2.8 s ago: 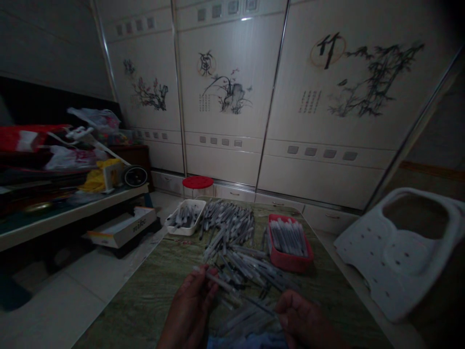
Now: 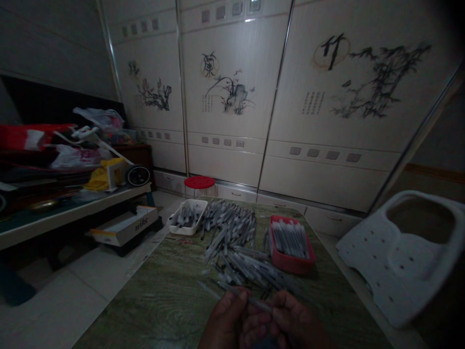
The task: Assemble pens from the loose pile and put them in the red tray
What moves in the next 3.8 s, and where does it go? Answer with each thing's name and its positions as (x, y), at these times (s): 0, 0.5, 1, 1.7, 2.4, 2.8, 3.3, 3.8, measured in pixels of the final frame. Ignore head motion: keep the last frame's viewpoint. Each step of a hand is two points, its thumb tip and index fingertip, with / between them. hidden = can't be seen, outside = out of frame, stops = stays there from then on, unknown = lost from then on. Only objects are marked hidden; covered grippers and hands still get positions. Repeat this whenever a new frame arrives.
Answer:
translucent grey pen: (244, 297) (242, 295) (208, 277) (196, 277) (189, 277) (191, 277) (196, 279) (222, 286)
left hand: (250, 292)/(248, 296) (245, 287)/(243, 294) (212, 278)/(215, 278) (201, 277)/(203, 278) (192, 276)/(192, 277) (194, 275)/(193, 277) (200, 276)/(198, 279) (223, 281)/(222, 288)
right hand: (274, 310)/(273, 312) (275, 307)/(275, 315) (292, 298)/(291, 300) (252, 300)/(246, 302) (253, 286)/(248, 286) (248, 289)/(244, 292) (248, 295)/(245, 296) (251, 306)/(250, 306)

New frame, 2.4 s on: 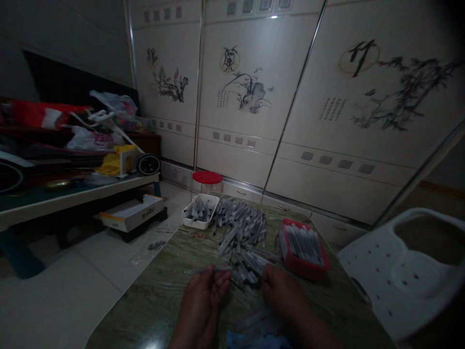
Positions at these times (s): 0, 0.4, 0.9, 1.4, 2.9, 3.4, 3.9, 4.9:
translucent grey pen: (211, 270) (212, 270) (218, 273) (245, 283) (254, 287) stops
left hand: (213, 269)/(214, 271) (215, 269)/(215, 271) (221, 270)/(220, 273) (247, 278)/(245, 284) (256, 279)/(254, 287) (257, 281)/(255, 287) (255, 280)/(254, 286) (255, 279)/(251, 283)
right hand: (270, 285)/(265, 285) (266, 288)/(262, 290) (267, 294)/(265, 295) (274, 305)/(271, 305) (275, 296)/(274, 312) (277, 298)/(276, 318) (279, 297)/(278, 319) (276, 305)/(275, 309)

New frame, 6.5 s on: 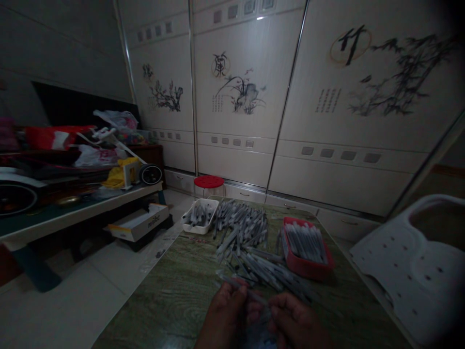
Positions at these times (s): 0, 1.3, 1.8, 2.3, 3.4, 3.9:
translucent grey pen: (247, 292) (277, 228) hidden hidden hidden hidden
left hand: (248, 285)/(246, 288) (280, 230)/(277, 237) (246, 256)/(238, 255) (228, 293)/(232, 290) (234, 277)/(230, 275) (234, 276)/(231, 274)
right hand: (268, 306)/(268, 314) (344, 309)/(343, 318) (335, 311)/(332, 321) (318, 307)/(317, 316) unknown

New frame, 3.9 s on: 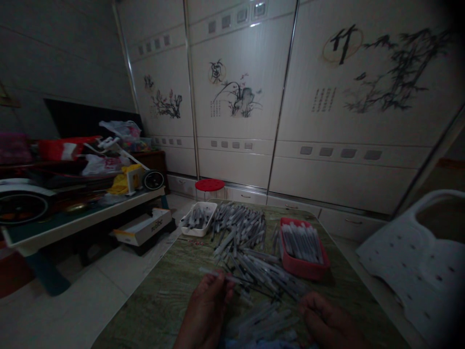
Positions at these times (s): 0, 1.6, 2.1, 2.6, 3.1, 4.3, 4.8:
translucent grey pen: (221, 275) (257, 300) (253, 297) stops
left hand: (225, 276)/(222, 275) (258, 294)/(251, 297) (255, 292)/(248, 293) (256, 293)/(248, 294) stops
right hand: (299, 307)/(303, 323) (279, 308)/(282, 314) (281, 310)/(285, 307) (279, 315)/(284, 314) (277, 315)/(282, 315) (275, 312)/(278, 317) (282, 298)/(279, 331)

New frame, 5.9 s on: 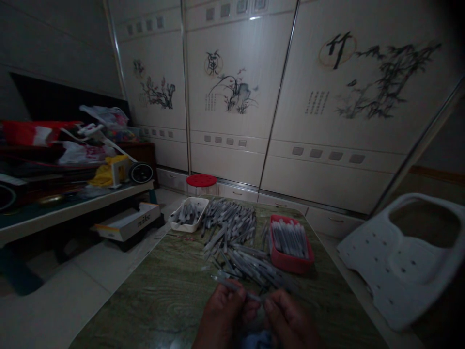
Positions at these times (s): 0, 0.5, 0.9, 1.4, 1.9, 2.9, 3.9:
left hand: (244, 290)/(241, 291) (243, 287)/(239, 290) (243, 287)/(238, 289) (247, 291)/(240, 290) (243, 287)/(238, 290) (241, 287)/(243, 286) (208, 275)/(212, 266)
right hand: (266, 299)/(265, 320) (263, 302)/(262, 313) (268, 295)/(262, 314) (269, 295)/(267, 323) (264, 302)/(261, 318) (268, 295)/(264, 320) (288, 289)/(290, 302)

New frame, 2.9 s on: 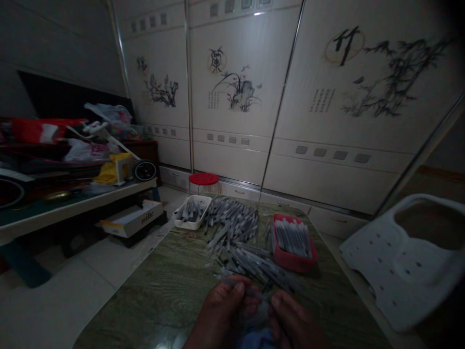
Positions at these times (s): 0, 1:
left hand: (246, 284)/(247, 284) (212, 271)/(216, 263)
right hand: (272, 293)/(267, 317) (292, 287)/(294, 301)

